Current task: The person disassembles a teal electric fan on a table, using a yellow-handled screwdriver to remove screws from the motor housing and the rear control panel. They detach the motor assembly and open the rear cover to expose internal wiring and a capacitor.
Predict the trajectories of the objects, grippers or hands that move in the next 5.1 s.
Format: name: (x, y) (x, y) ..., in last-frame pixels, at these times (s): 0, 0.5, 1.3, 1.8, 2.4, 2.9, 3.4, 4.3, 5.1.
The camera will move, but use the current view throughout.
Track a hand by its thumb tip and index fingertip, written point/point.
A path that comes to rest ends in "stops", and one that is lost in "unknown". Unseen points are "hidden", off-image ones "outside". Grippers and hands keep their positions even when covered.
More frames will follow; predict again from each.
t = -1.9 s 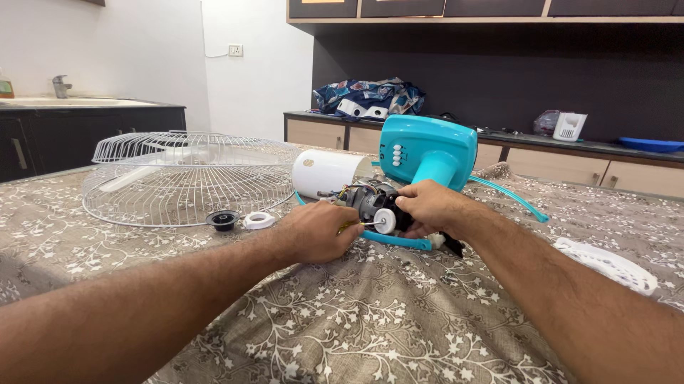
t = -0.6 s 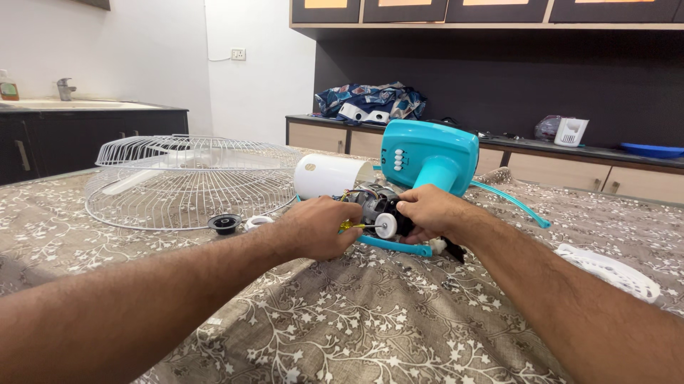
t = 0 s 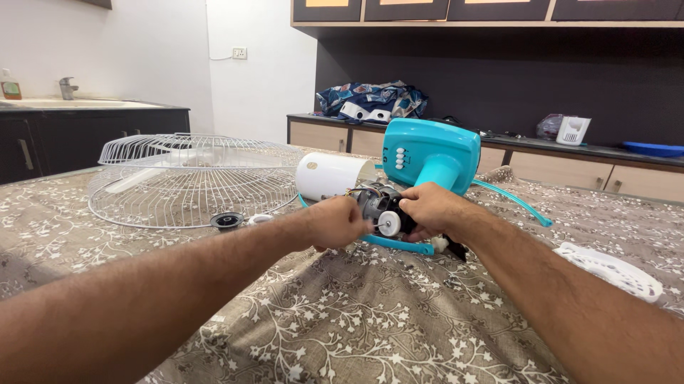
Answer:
yellow-handled screwdriver: (372, 226) (370, 224) (367, 222) (354, 222) (361, 222) (352, 223) (356, 222) (363, 221) (355, 223)
left hand: (369, 228)/(351, 235) (369, 220)/(349, 228) (366, 213)/(346, 225) (361, 229)/(344, 221) (357, 218)/(339, 233) (355, 230)/(337, 222) (348, 215)/(327, 228) (354, 219)/(334, 232) (350, 224)/(337, 225)

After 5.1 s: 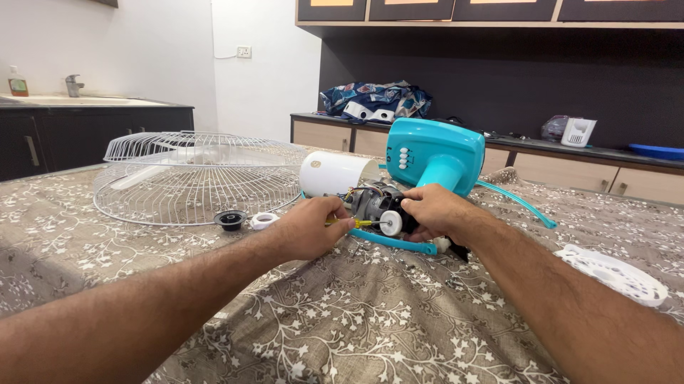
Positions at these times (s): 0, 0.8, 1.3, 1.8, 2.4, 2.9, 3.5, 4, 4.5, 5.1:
yellow-handled screwdriver: (358, 223) (385, 209) (382, 208) (383, 211) (361, 177) (393, 179) (402, 195) (404, 208) (420, 193) (406, 197)
left hand: (353, 224)/(340, 225) (388, 237)/(377, 205) (393, 235)/(385, 195) (381, 239)/(381, 209) (355, 178)/(351, 192) (394, 149)/(393, 162) (371, 225)/(361, 201) (370, 248)/(362, 207) (354, 223)/(335, 185) (351, 212)/(344, 220)
right hand: (404, 202)/(400, 200) (404, 205)/(401, 209) (402, 202)/(398, 209) (398, 204)/(398, 208) (399, 200)/(400, 210) (395, 165)/(397, 161) (379, 204)/(395, 203) (384, 212)/(396, 215) (412, 195)/(413, 196) (405, 204)/(408, 210)

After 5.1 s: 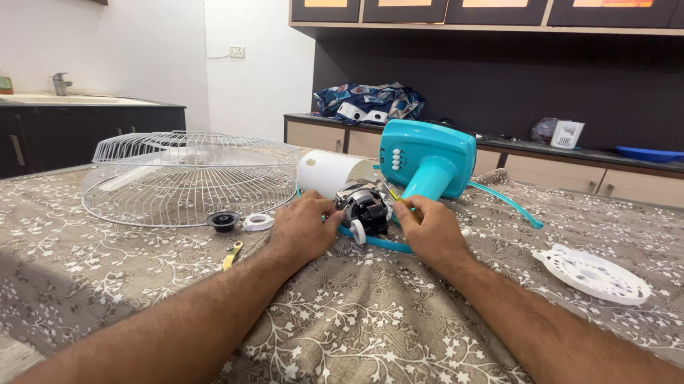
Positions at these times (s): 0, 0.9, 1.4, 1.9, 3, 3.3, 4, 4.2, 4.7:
yellow-handled screwdriver: (398, 199) (413, 189) (401, 202) (406, 209) (398, 202) stops
fan motor assembly: (363, 208) (368, 211) (371, 205) (373, 206) stops
left hand: (343, 214)/(337, 222) (367, 192)/(351, 178) (383, 241)/(370, 181) (387, 240)/(371, 182) stops
right hand: (397, 206)/(400, 212) (411, 191)/(408, 205) (410, 207)/(411, 222) (412, 203)/(404, 223) (399, 209)/(412, 209) (399, 208)/(408, 216) (397, 202)/(402, 214) (399, 211)/(410, 214) (400, 203)/(414, 221)

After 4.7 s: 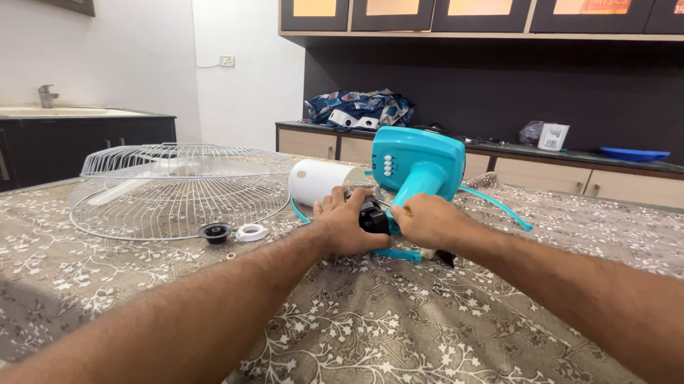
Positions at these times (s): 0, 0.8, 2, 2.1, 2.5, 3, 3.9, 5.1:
yellow-handled screwdriver: (389, 207) (429, 198) (417, 247) (424, 246) (463, 195) (420, 222) (444, 196) (433, 224)
fan motor assembly: (372, 214) (357, 220) (349, 218) (350, 218) (350, 218) (350, 218) (350, 218) (345, 187)
left hand: (388, 247)/(369, 192) (307, 189)/(295, 202) (350, 270)/(328, 205) (340, 263)/(324, 209) (332, 211)/(321, 198) (320, 207)/(305, 191) (348, 205)/(310, 187) (349, 199)/(333, 168)
right hand: (395, 208)/(410, 226) (418, 202)/(419, 212) (404, 251)/(408, 247) (409, 250)/(412, 248) (448, 197)/(448, 207) (406, 225)/(410, 225) (430, 198)/(422, 210) (422, 225)/(422, 236)

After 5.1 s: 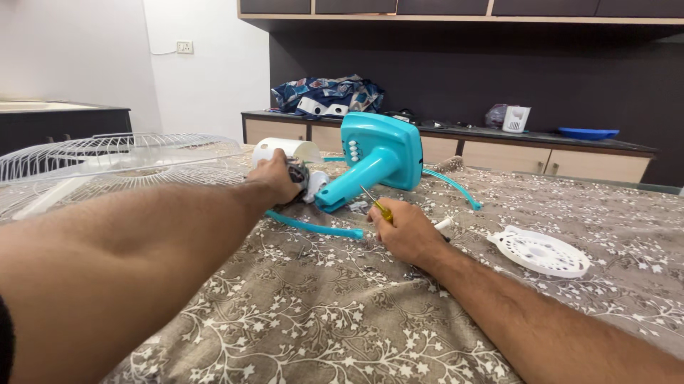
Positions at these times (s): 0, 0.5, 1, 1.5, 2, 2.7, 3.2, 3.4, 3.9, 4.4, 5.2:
yellow-handled screwdriver: (383, 210) (383, 204) (401, 194) (420, 165) (383, 169) (422, 188) (431, 179) (404, 186) (382, 161) (351, 175) (360, 161)
fan motor assembly: (294, 178) (270, 176) (258, 180) (264, 185) (257, 180) (253, 186) stops
teal fan base with stand: (378, 156) (373, 155) (371, 155) (383, 173) (360, 179) (378, 178) (380, 157) (360, 181) (359, 179) (364, 187) (360, 184)
left hand: (300, 190)/(282, 159) (341, 201)/(329, 180) (318, 199)/(310, 168) (309, 220)/(312, 180) (277, 206)/(270, 191) (390, 174)/(360, 179) (356, 156)/(346, 136) (335, 170)/(319, 157) (336, 189)/(304, 168) (345, 188)/(311, 175) (350, 197)/(311, 188)
right hand: (372, 212)/(373, 223) (369, 202)/(367, 212) (392, 189)/(384, 197) (392, 172)/(412, 167) (365, 175)/(380, 161) (405, 177)/(397, 191) (415, 170)/(403, 179) (387, 180)/(383, 199) (379, 170)/(373, 176) (360, 173)/(360, 183) (363, 159)/(366, 165)

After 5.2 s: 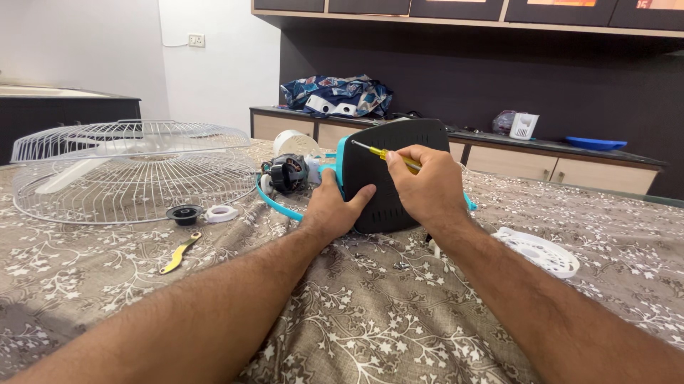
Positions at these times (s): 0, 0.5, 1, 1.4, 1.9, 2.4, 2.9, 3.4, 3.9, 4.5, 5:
yellow-handled screwdriver: (387, 156) (382, 151) (377, 141) (372, 137) (373, 143) (369, 145) (373, 142) (366, 143) (366, 138) (372, 144) (368, 144)
right hand: (390, 155)/(392, 161) (393, 144)/(388, 176) (379, 145)/(397, 153) (376, 128)/(393, 141) (377, 136)/(396, 158) (373, 139)/(392, 160) (376, 132)/(397, 161) (374, 142)/(393, 154) (373, 135)/(392, 144) (374, 130)/(392, 165) (374, 133)/(391, 155)

